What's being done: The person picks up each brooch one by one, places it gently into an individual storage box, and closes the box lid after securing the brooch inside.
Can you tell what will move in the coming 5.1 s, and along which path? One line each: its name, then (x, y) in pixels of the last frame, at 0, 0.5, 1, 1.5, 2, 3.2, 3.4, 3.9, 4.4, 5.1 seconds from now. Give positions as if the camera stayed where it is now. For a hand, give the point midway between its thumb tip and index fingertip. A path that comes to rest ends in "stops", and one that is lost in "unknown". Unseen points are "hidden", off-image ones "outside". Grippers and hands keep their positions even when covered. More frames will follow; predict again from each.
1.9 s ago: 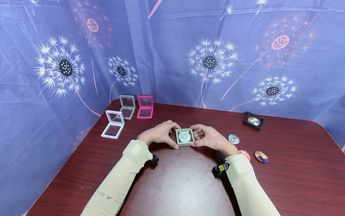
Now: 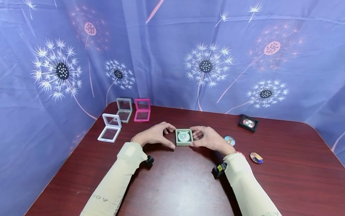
green display box with brooch inside: (184, 137) (189, 135) (192, 132) (195, 130) (199, 128) (208, 126) (209, 126) (210, 125) (212, 124) (214, 123)
pink hinged display box: (142, 110) (142, 110) (142, 110) (142, 110) (142, 110) (147, 109) (147, 110) (150, 112) (154, 115) (160, 119)
left hand: (177, 138) (177, 136) (176, 132) (172, 121) (160, 105) (140, 99) (141, 100) (144, 103) (148, 105) (154, 110)
right hand: (192, 137) (197, 135) (200, 133) (203, 131) (207, 129) (216, 127) (217, 126) (218, 126) (220, 125) (222, 123)

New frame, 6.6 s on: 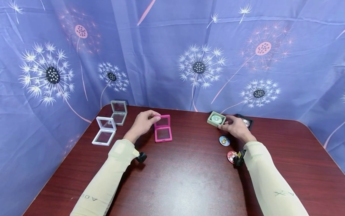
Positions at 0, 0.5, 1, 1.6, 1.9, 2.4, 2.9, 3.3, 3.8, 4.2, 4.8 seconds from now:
pink hinged display box: (163, 128) (165, 130) (170, 134) (175, 136) (176, 138) (176, 138) (181, 141) (184, 143) (187, 144) stops
left hand: (161, 117) (164, 118) (169, 122) (175, 125) (176, 125) (176, 126) (181, 129) (185, 130) (188, 134) (184, 147) (183, 151)
right hand: (224, 122) (224, 121) (225, 121) (223, 125) (224, 126) (225, 128) (226, 131) (226, 132) (226, 133) (226, 135) (226, 138)

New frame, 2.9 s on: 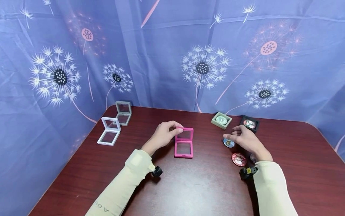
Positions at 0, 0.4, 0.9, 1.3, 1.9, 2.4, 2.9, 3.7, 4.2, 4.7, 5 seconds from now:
pink hinged display box: (184, 142) (188, 144) (190, 145) stops
left hand: (184, 130) (188, 131) (191, 135) (187, 148) (187, 152) stops
right hand: (230, 132) (230, 134) (230, 134) (230, 136) (230, 139) stops

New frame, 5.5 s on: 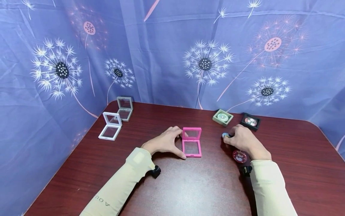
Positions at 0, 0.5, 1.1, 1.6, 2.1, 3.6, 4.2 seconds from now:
round blue brooch: (227, 137) (225, 137) (218, 139) (214, 139) (211, 140) (207, 142) (206, 142)
right hand: (229, 138) (227, 139) (220, 140) (216, 140) (213, 141) (210, 144) (208, 144)

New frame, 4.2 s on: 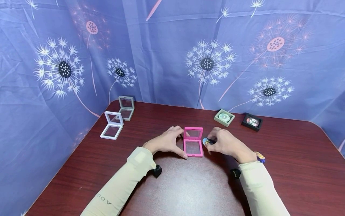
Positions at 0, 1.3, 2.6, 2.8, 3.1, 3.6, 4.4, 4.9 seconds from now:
round blue brooch: (208, 142) (201, 144) (197, 144) (196, 144) (196, 144) (194, 144) stops
right hand: (210, 144) (203, 146) (199, 146) (198, 146) (198, 146) (197, 145) stops

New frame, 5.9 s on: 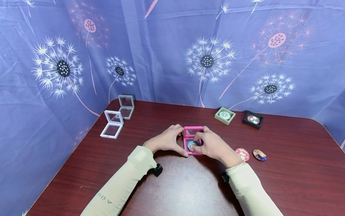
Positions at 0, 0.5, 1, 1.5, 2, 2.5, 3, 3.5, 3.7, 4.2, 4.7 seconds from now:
right hand: (195, 146) (195, 145) (200, 143) (205, 135) (203, 130) (202, 128) (202, 130) (203, 132) (203, 134) (203, 137) (202, 139)

